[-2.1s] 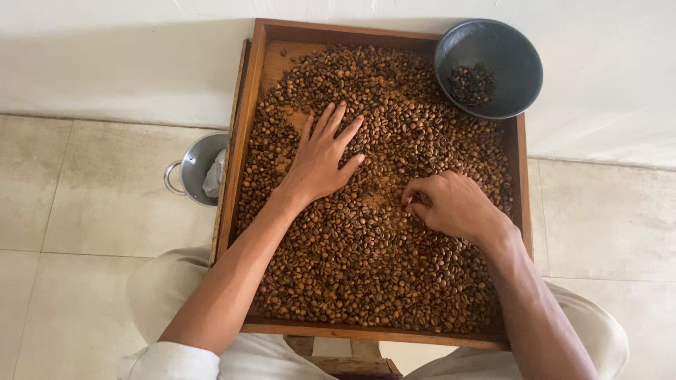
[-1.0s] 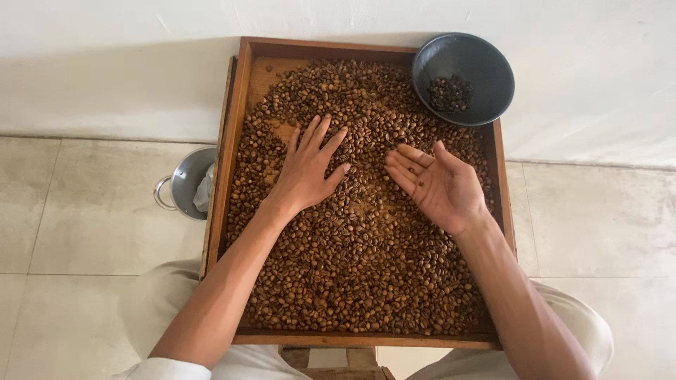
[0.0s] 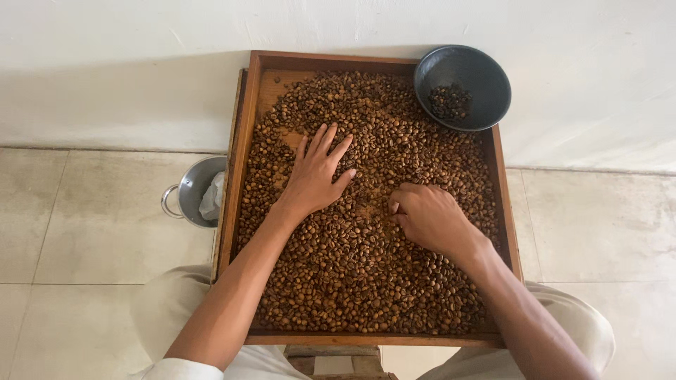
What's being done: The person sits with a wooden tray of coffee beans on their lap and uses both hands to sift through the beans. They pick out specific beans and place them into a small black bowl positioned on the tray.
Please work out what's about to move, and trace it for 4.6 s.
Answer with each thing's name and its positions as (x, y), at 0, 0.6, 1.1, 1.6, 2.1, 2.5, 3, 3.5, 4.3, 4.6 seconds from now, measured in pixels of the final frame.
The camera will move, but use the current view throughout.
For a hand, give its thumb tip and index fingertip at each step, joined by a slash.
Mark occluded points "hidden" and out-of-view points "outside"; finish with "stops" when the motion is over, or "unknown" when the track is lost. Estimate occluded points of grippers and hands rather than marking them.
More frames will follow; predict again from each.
left hand: (353, 169)/(352, 136) (353, 170)/(352, 138) (355, 170)/(351, 138) (360, 156)/(352, 130) (355, 151)/(354, 131) (360, 159)/(354, 134) (362, 157)/(358, 132) (356, 156)/(359, 133) (393, 200)/(382, 153) (395, 208)/(390, 161)
right hand: (398, 220)/(394, 207) (398, 215)/(399, 208) (455, 103)/(467, 105) (355, 212)/(388, 165) (339, 246)/(348, 199) (384, 183)/(398, 144) (350, 293)/(346, 208) (353, 225)/(362, 176) (402, 177)/(398, 155) (407, 176)/(397, 157)

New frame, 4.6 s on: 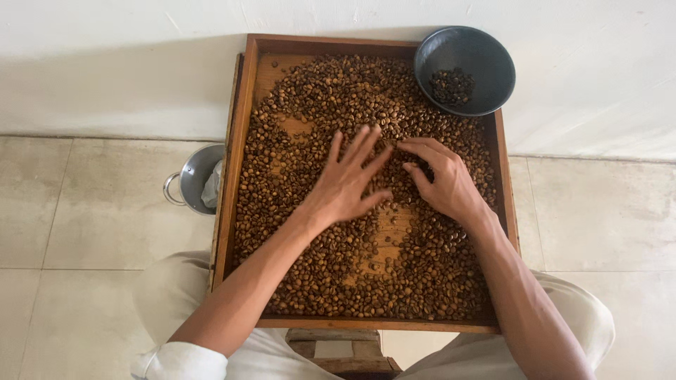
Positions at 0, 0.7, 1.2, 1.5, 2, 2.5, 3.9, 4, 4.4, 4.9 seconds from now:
left hand: (395, 196)/(391, 148) (349, 137)/(338, 106) (351, 139)/(341, 112) (353, 141)/(342, 115) (351, 141)/(343, 113) (368, 170)/(349, 115) (365, 168)/(353, 115) (366, 171)/(354, 117) (368, 167)/(355, 114) (370, 154)/(356, 107)
right hand: (407, 164)/(397, 144) (321, 243)/(330, 174) (361, 187)/(377, 137) (383, 163)/(422, 126) (330, 222)/(330, 168) (399, 164)/(399, 136) (385, 234)/(383, 220) (381, 231)/(374, 210) (462, 86)/(470, 81) (373, 170)/(415, 127)

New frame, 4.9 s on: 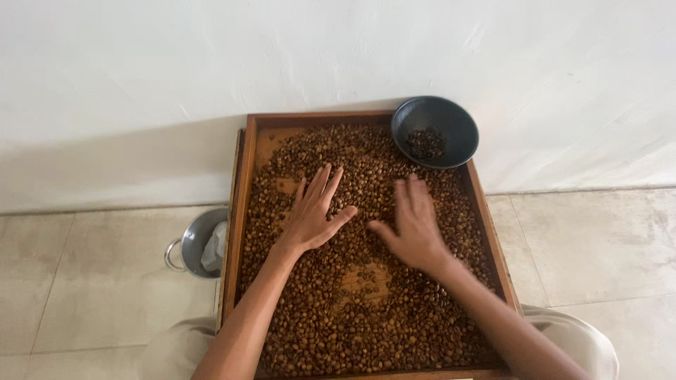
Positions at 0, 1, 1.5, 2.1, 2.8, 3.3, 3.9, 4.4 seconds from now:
left hand: (361, 210)/(344, 169) (356, 202)/(347, 172) (351, 200)/(345, 172) (355, 202)/(345, 175) (348, 207)/(346, 183) (348, 212)/(347, 189) (347, 211)/(347, 188) (346, 210)/(352, 200)
right hand: (365, 223)/(398, 181) (363, 200)/(370, 168) (348, 257)/(348, 235) (379, 205)/(384, 179) (392, 205)/(388, 201) (368, 189)/(360, 188) (366, 198)/(360, 187) (367, 197)/(367, 188)

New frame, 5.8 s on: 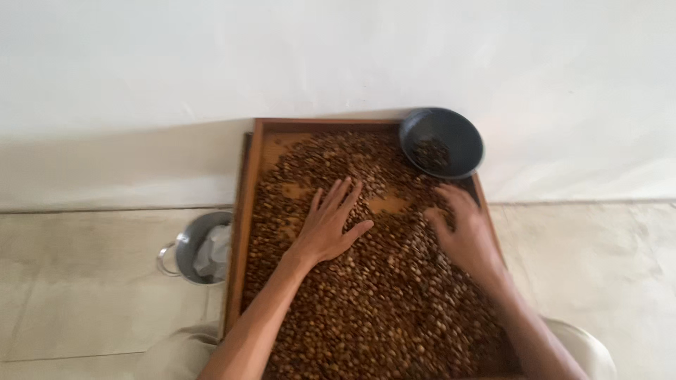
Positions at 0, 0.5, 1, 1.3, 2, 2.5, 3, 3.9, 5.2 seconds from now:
left hand: (374, 222)/(364, 185) (367, 207)/(349, 158) (360, 212)/(342, 178) (361, 211)/(343, 178) (362, 212)/(343, 180) (361, 211)/(343, 180) (363, 212)/(344, 181) (359, 210)/(344, 180) (332, 186)/(346, 178)
right hand: (426, 212)/(435, 191) (348, 223)/(370, 186) (381, 245)/(401, 203) (426, 208)/(433, 195) (425, 202)/(429, 198) (453, 169)/(448, 159) (429, 193)/(428, 186) (403, 192)/(399, 178) (356, 245)/(356, 222)

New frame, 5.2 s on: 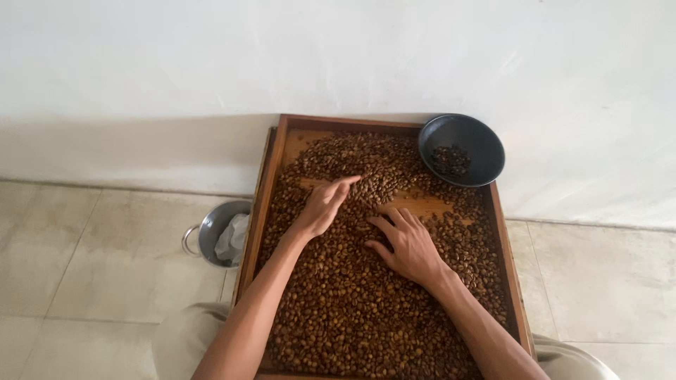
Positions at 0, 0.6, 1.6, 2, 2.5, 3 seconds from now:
left hand: (347, 183)/(362, 177) (354, 198)/(350, 182) (390, 240)/(377, 190) (429, 322)/(429, 252) (397, 242)/(388, 196) (369, 214)/(354, 178)
right hand: (366, 244)/(369, 221) (389, 224)/(385, 215) (402, 223)/(396, 209) (420, 205)/(412, 195) (404, 213)/(409, 192) (344, 271)/(351, 220)

